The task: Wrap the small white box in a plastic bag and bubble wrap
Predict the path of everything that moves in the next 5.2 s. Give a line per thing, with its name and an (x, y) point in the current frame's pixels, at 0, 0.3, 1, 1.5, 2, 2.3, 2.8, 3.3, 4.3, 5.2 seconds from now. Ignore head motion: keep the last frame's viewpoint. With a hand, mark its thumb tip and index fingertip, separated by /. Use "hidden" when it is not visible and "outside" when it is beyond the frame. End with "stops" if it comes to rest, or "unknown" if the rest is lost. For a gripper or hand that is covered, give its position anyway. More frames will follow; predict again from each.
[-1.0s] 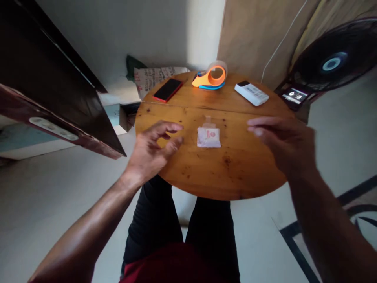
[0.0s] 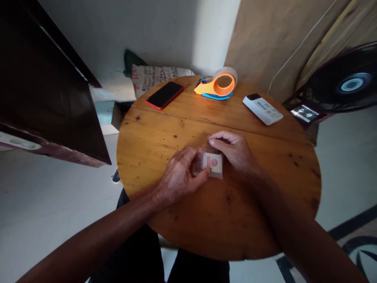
small white box with red logo: (212, 164) (214, 162) (217, 165) (217, 166) (216, 168) (214, 164) (213, 164) (215, 167) (216, 177) (216, 177)
pink bubble wrap sheet: (211, 165) (213, 164) (215, 165) (216, 167) (214, 168) (212, 164) (211, 164) (214, 165) (224, 163) (218, 159)
left hand: (207, 167)/(204, 159) (209, 167)/(205, 159) (209, 168)/(214, 158) (210, 167)/(211, 162) (211, 168)/(209, 161) (198, 166)/(200, 147) (196, 163)/(200, 154) (206, 167)/(205, 162) (213, 183)/(210, 173) (213, 170)/(209, 161)
right hand: (211, 139)/(209, 141) (214, 149)/(211, 151) (221, 164)/(214, 164) (222, 163)/(214, 163) (222, 162)/(213, 163) (235, 148)/(231, 150) (217, 164)/(214, 155) (224, 148)/(221, 150) (251, 123)/(245, 124) (242, 130)/(241, 125)

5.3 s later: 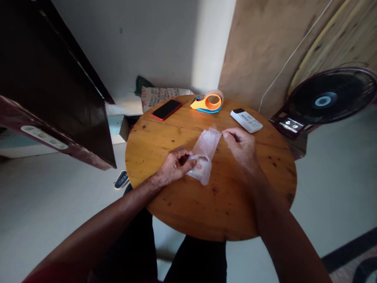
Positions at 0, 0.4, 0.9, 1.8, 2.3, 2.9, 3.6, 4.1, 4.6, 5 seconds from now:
small white box with red logo: (200, 167) (200, 167) (200, 167) (200, 167) (200, 167) (200, 167) (204, 161) (245, 155) stops
pink bubble wrap sheet: (204, 156) (202, 157) (202, 150) (202, 150) (202, 151) (199, 158) (195, 161) (194, 161) (194, 160) (202, 166)
left hand: (199, 162)/(196, 158) (188, 153)/(185, 154) (182, 151)/(185, 146) (184, 164)/(195, 147) (185, 178)/(193, 177) (189, 170)/(193, 170) (201, 186)/(194, 150) (207, 193)/(200, 160) (201, 186)/(199, 160) (205, 191)/(199, 160)
right hand: (224, 134)/(221, 133) (214, 148)/(218, 156) (223, 151)/(222, 157) (216, 151)/(214, 156) unknown

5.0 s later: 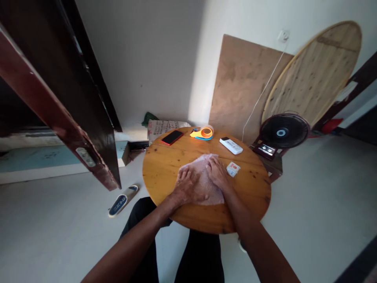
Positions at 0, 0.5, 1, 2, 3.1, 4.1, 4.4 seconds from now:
small white box with red logo: (233, 169) (233, 169) (233, 169) hidden (203, 169) (200, 172) (199, 172)
pink bubble wrap sheet: (201, 179) (200, 176) (198, 175) (197, 174) (191, 170) (196, 173) (196, 172)
left hand: (205, 197)/(199, 174) (203, 176)/(196, 162) (199, 182)/(197, 169) (203, 200)/(205, 186) (200, 194)/(203, 185) (186, 179)/(191, 180) (189, 181)/(192, 180)
right hand: (208, 166)/(208, 160) (209, 166)/(210, 160) (210, 166)/(210, 162) (222, 163)/(226, 154) (202, 175)/(198, 164) (202, 178)/(200, 166) (202, 177)/(200, 168)

